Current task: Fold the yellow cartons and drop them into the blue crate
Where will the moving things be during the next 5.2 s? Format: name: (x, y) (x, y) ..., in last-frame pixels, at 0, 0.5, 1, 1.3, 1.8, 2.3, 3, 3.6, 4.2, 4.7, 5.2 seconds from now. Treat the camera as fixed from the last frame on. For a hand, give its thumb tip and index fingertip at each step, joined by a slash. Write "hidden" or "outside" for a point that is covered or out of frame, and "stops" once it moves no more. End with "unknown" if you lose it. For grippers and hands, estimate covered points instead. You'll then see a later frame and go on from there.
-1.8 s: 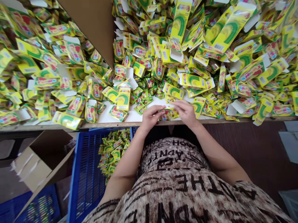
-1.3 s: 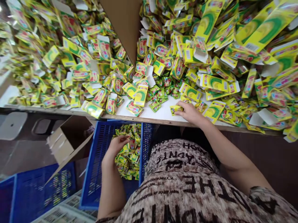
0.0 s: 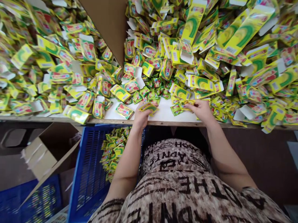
small yellow carton: (149, 108) (154, 106) (156, 107) (165, 106) (169, 108) (171, 111) (173, 114) (171, 112) (172, 113) hidden hidden
small yellow carton: (180, 92) (180, 92) (180, 92) (180, 92) (180, 92) (180, 92) (180, 92) (180, 92) (180, 92) (166, 102) (156, 107)
bunch of yellow-green sachets: (181, 108) (180, 106) (179, 110) (184, 103) (174, 102) (171, 106) hidden hidden hidden hidden hidden
left hand: (153, 110)/(152, 103) (162, 111)/(158, 101) (165, 110)/(157, 105) (172, 111)/(163, 107) (176, 111)/(168, 106) (176, 114)/(172, 110) (171, 111)/(171, 107) (170, 105)/(169, 102) (173, 113)/(173, 108) (118, 131)/(117, 129) (158, 104)/(155, 99)
right hand: (183, 106)/(185, 107) (179, 105)/(183, 105) (178, 113)/(177, 109) (181, 108)/(180, 102) (176, 105)/(175, 105) (171, 105)/(171, 106) (175, 115)/(173, 109) (173, 106)/(172, 104) (177, 105)/(173, 102) (168, 106)/(168, 100) (178, 104)/(176, 99)

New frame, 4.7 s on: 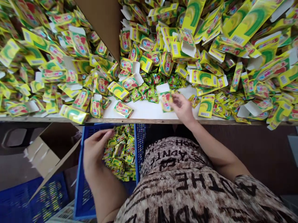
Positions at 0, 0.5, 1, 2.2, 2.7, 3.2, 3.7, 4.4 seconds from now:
small yellow carton: (166, 101) (155, 107) (154, 105) (168, 111) (163, 113) (165, 113) (167, 113) (168, 112)
bunch of yellow-green sachets: hidden (176, 99) (171, 98) (171, 99) (165, 104) hidden hidden hidden
left hand: (117, 131)/(116, 128) (158, 102)/(155, 97) (157, 101)/(154, 97) (170, 107)/(169, 104) (171, 111)/(168, 107) (166, 107)/(169, 106) (165, 103)/(164, 99) (168, 106)/(167, 103)
right hand: (169, 104)/(168, 97) (179, 101)/(176, 96) (168, 102)/(171, 97) (176, 102)/(169, 101) (167, 105)/(165, 106) (172, 105)/(170, 102) (170, 102)/(169, 101) (170, 104)/(171, 104)

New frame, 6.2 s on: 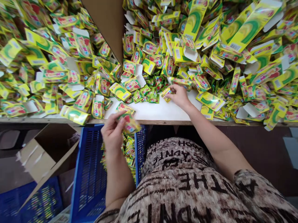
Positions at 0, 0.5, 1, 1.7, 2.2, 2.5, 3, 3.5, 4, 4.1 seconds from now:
small yellow carton: (125, 109) (125, 109) (133, 106) (172, 106) (173, 109) (170, 110) (173, 114) stops
bunch of yellow-green sachets: (167, 94) (172, 110) (178, 116) (186, 96) (176, 104) (173, 105) hidden hidden hidden hidden
left hand: (125, 120)/(124, 111) (123, 113)/(117, 108) (138, 108)/(128, 101) (176, 111)/(169, 104) (178, 113)/(171, 108) (177, 114)/(169, 110) (178, 113)/(176, 109) (174, 110)/(175, 104) (174, 106)/(173, 103) (175, 109)/(174, 107)
right hand: (166, 98)/(167, 91) (173, 110)/(170, 105) (176, 119)/(175, 116) (182, 99)/(182, 93) (180, 106)/(175, 107) (177, 107)/(172, 106) (173, 107)/(173, 110) (174, 110)/(172, 107) (175, 107)/(175, 105) (175, 109)/(176, 107)

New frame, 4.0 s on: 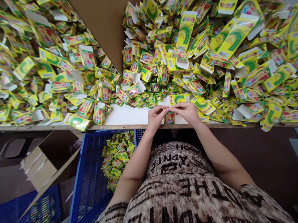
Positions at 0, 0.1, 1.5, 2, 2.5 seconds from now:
small yellow carton: (179, 99) (179, 99) (172, 117) (151, 112) (159, 115)
bunch of yellow-green sachets: hidden hidden (179, 103) (180, 106) (174, 94)
left hand: (169, 110)/(169, 107) (170, 112)/(169, 110) (172, 120)/(165, 113) (152, 114)/(151, 106) (166, 123)/(165, 113)
right hand: (170, 110)/(171, 108) (170, 112)/(171, 110) (177, 108)/(179, 99) (178, 110)/(179, 104) (174, 98)/(174, 89)

